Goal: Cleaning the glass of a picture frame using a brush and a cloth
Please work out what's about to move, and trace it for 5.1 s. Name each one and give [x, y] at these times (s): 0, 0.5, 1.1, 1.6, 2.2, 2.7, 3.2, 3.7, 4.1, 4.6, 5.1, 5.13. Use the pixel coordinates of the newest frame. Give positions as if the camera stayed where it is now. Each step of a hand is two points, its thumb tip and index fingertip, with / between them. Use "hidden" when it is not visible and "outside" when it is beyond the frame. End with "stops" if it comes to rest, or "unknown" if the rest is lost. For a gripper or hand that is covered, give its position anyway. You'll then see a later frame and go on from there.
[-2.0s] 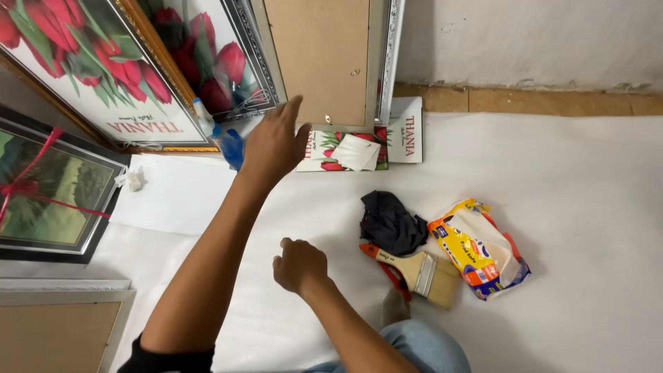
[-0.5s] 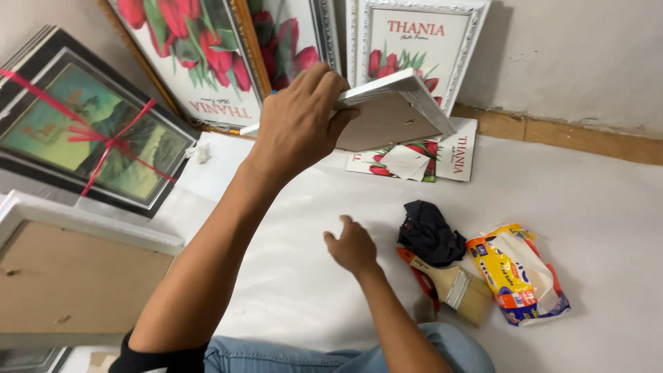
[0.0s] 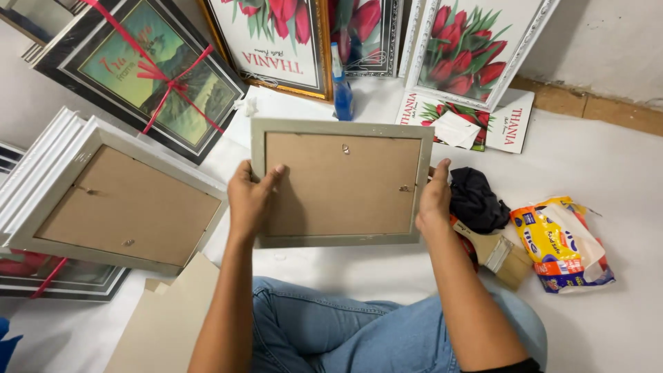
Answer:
grey-backed picture frame: [342, 183] [356, 208] [351, 215] stops
brown backing board: [342, 184] [355, 207] [350, 213] [348, 218] stops
red utility knife: [468, 249] [468, 249] [468, 249] [468, 249] [449, 212] [417, 180] [406, 189] [390, 215] [396, 242] [326, 227] [273, 209] [271, 210]
left hand: [285, 167]/[271, 173] [307, 203]/[292, 213] [305, 211]/[286, 218] [301, 195]/[285, 186] [282, 217]/[262, 188] [306, 234]/[272, 196] [310, 235]/[276, 197] [311, 237]/[279, 198] [309, 235]/[276, 195] [298, 209]/[280, 195] stops
right hand: [449, 156]/[424, 166] [393, 197]/[424, 190] [400, 202]/[418, 193] [453, 236]/[462, 238] [458, 236]/[473, 221] [419, 190]/[424, 170] [418, 199]/[415, 179] [404, 230]/[405, 198] [412, 256]/[413, 222] [347, 234]/[348, 210] [291, 215]/[295, 194] [291, 219]/[295, 197]

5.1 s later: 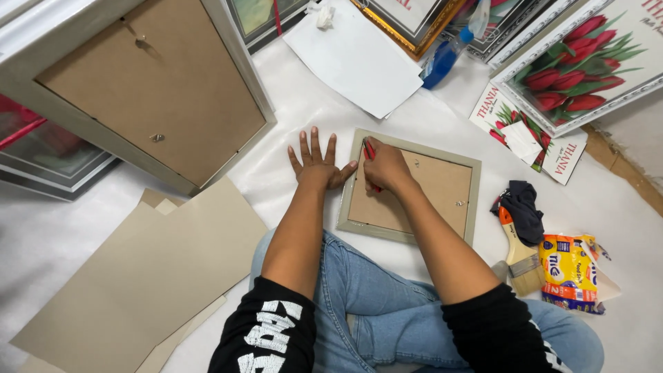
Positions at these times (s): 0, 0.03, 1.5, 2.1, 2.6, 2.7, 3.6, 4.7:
red utility knife: [371, 159] [369, 160] [464, 241] [409, 151] [406, 149] [425, 154] [498, 214] [523, 246]
left hand: [355, 159]/[331, 136] [355, 159]/[331, 136] [363, 196]/[332, 136] [363, 190]/[329, 134] [363, 192]/[329, 135] [363, 192]/[328, 135] [361, 188]/[327, 131] [362, 172]/[359, 139]
right hand: [362, 168]/[364, 144] [361, 172]/[363, 148] [475, 249]/[443, 239] [428, 167]/[403, 150] [417, 157]/[394, 146] [435, 161]/[412, 147] [501, 229]/[490, 201] [513, 260]/[517, 233]

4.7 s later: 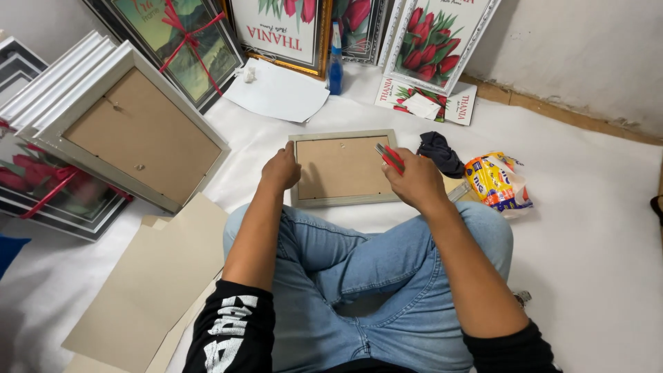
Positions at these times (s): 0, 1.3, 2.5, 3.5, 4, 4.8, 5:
red utility knife: [392, 159] [381, 157] [376, 160] [393, 154] [380, 164] [390, 162] [390, 161]
left hand: [297, 166]/[288, 145] [289, 140]/[277, 136] [285, 173]/[278, 166] [291, 181]/[280, 169] stops
right hand: [388, 169]/[392, 155] [385, 165]/[388, 166] [381, 173]/[387, 172] [395, 163]/[394, 170] [382, 170]/[385, 169] [392, 173]/[397, 176] [391, 173]/[396, 175]

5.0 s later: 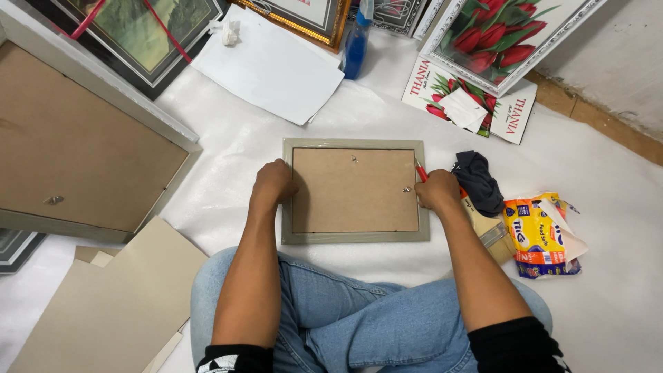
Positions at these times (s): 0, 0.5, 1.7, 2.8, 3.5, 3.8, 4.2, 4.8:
brown backing board: [354, 191] [354, 191] [356, 189] [359, 188] [483, 130] [530, 145] [513, 157] [513, 157]
red utility knife: [422, 173] [411, 179] [420, 181] [432, 181] [570, 154] [602, 179] [624, 178] [423, 160]
left hand: [293, 191]/[281, 179] [288, 186]/[283, 176] [287, 186]/[285, 178] [291, 187]/[285, 176] [285, 178]/[284, 185] [284, 178]/[283, 185] [298, 175]/[290, 149] [318, 177]/[319, 146]
right hand: [422, 192]/[425, 191] [412, 192]/[415, 184] [418, 192]/[415, 187] [421, 177]/[426, 174] [552, 150]/[556, 142] [588, 172]/[589, 169] [613, 182]/[626, 167] [415, 174]/[416, 153]

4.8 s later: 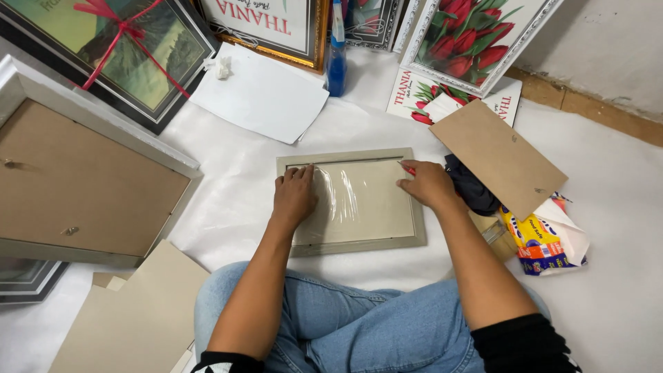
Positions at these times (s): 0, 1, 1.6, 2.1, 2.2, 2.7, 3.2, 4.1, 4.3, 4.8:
red utility knife: [410, 170] [378, 215] [374, 211] [382, 162] [384, 153] [379, 156] [384, 173] [394, 191] [396, 192] [398, 195]
clear plastic film: [347, 197] [346, 205] [345, 204] [349, 172] [349, 163] [348, 129] [337, 131] stops
left hand: [312, 196]/[311, 167] [321, 241]/[314, 231] [325, 238]/[315, 241] [322, 173]/[318, 176] [320, 168]/[318, 165] [327, 175]/[314, 137] [331, 188]/[329, 170] [328, 251]/[320, 179] [328, 244]/[319, 173] [329, 245]/[319, 172]
right hand: [404, 184]/[403, 164] [382, 235]/[385, 228] [378, 229]/[382, 222] [380, 173]/[381, 171] [380, 162]/[379, 158] [377, 165]/[383, 121] [387, 185]/[381, 176] [390, 222]/[401, 168] stops

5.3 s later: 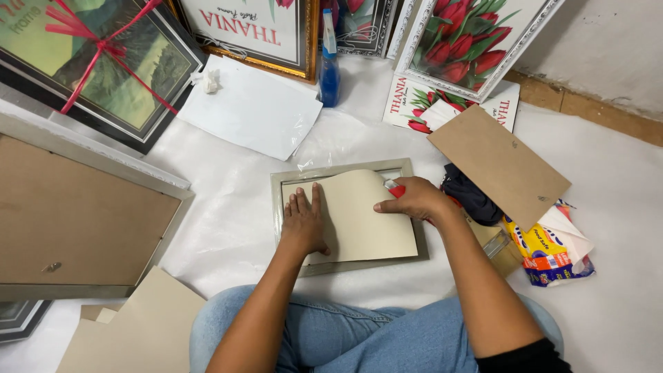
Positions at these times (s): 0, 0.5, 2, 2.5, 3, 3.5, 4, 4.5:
red utility knife: [398, 191] [507, 169] [503, 278] stops
paintbrush with orange-tipped handle: [493, 241] [493, 241] [493, 241] [480, 254] [471, 247] [295, 261] [312, 248] [383, 207]
beige paper sheet: [352, 217] [419, 195] [525, 193] stops
left hand: [326, 255]/[313, 185] [302, 179]/[279, 160] [280, 214]/[259, 196] [283, 210]/[262, 196] [283, 208]/[264, 197] [284, 214]/[266, 203] [287, 215]/[271, 205] [288, 213]/[275, 206]
right hand: [384, 208]/[393, 190] [483, 169]/[481, 153] [460, 225]/[478, 218] [484, 228]/[487, 228] [479, 197]/[486, 214] [321, 237]/[322, 229] [349, 224]/[347, 216] [410, 188]/[415, 190]

